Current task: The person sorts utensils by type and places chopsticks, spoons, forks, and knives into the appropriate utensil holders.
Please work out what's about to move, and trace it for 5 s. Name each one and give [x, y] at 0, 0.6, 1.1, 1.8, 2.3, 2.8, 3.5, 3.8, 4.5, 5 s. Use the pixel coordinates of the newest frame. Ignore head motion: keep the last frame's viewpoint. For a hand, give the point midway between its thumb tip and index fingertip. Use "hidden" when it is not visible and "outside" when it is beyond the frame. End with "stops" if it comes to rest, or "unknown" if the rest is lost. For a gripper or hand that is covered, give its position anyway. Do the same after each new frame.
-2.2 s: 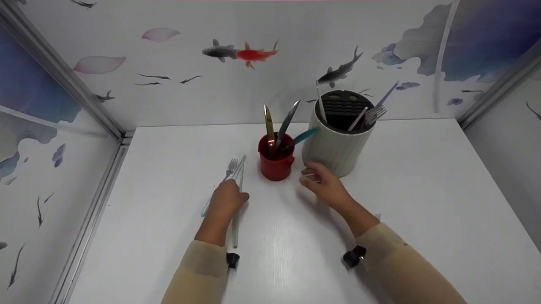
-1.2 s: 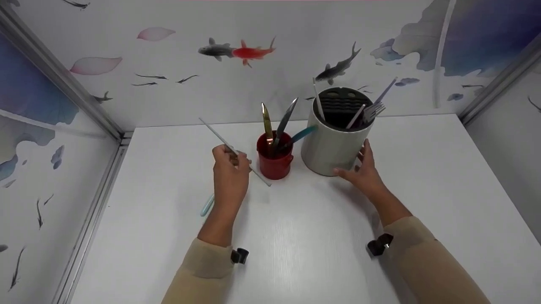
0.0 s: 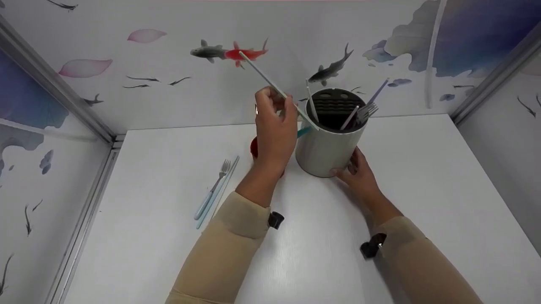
pale green chopstick: [279, 90] [296, 92] [311, 100] stops
left hand: [291, 97] [307, 97] [319, 111] [320, 122] [319, 123] [313, 131] [292, 147] [271, 153] [241, 173] [230, 188]

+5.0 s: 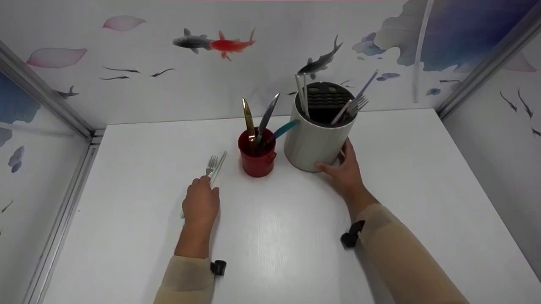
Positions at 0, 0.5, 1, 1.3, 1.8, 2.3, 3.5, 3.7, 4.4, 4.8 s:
white chopstick: [216, 175] [216, 175] [224, 186] [227, 186] [222, 187] [218, 166] [239, 133] [242, 128] [261, 98] [281, 87]
left hand: [218, 184] [219, 193] [218, 196] [219, 198] [220, 192] [221, 171] [249, 139] [253, 134] [277, 106] [296, 97]

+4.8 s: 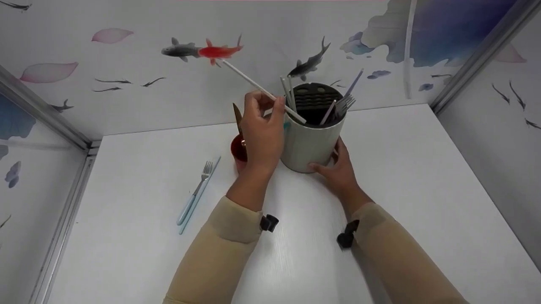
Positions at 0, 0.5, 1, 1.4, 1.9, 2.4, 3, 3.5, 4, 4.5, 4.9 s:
white chopstick: [264, 91] [288, 95] stops
left hand: [283, 100] [300, 105] [304, 114] [300, 118] [299, 120] [290, 133] [263, 149] [235, 164] [218, 178] [212, 187] [210, 191]

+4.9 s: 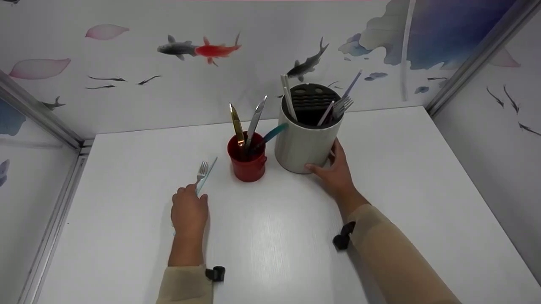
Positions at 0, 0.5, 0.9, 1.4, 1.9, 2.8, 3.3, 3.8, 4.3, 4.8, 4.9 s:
light blue chopstick: [200, 188] [203, 193] [204, 194] [205, 194] [204, 179] [206, 158] [220, 139] [237, 118] [254, 98] [265, 94] [269, 95]
left hand: [206, 192] [206, 197] [207, 197] [206, 197] [207, 185] [216, 160] [230, 143] [249, 123] [268, 104] [280, 101] [282, 102]

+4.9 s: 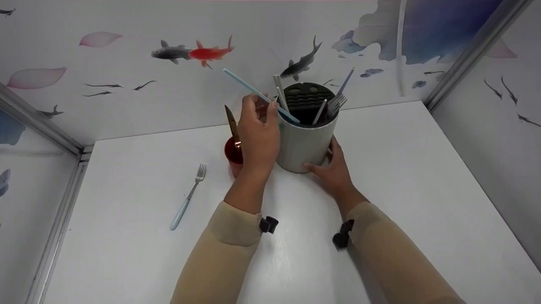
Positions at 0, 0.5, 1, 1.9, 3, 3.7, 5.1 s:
light blue chopstick: [261, 96] [277, 98] [283, 101] stops
left hand: [276, 102] [288, 108] [290, 112] [287, 121] [266, 134] [237, 157] [198, 194]

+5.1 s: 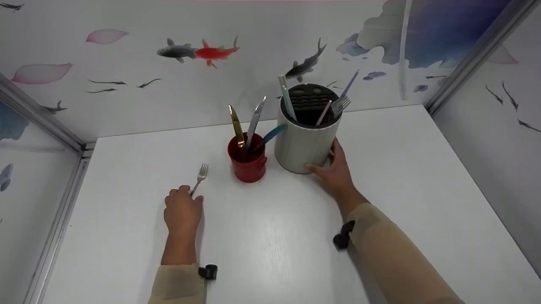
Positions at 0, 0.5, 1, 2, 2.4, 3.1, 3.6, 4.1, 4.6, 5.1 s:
fork with light blue handle: [192, 193] [191, 196] [192, 195] [192, 193] [195, 185] [210, 165] [216, 153] [222, 133] [234, 113] [261, 100]
left hand: [200, 193] [195, 198] [195, 200] [196, 200] [201, 190] [218, 170] [223, 153] [230, 133] [242, 115] [267, 103]

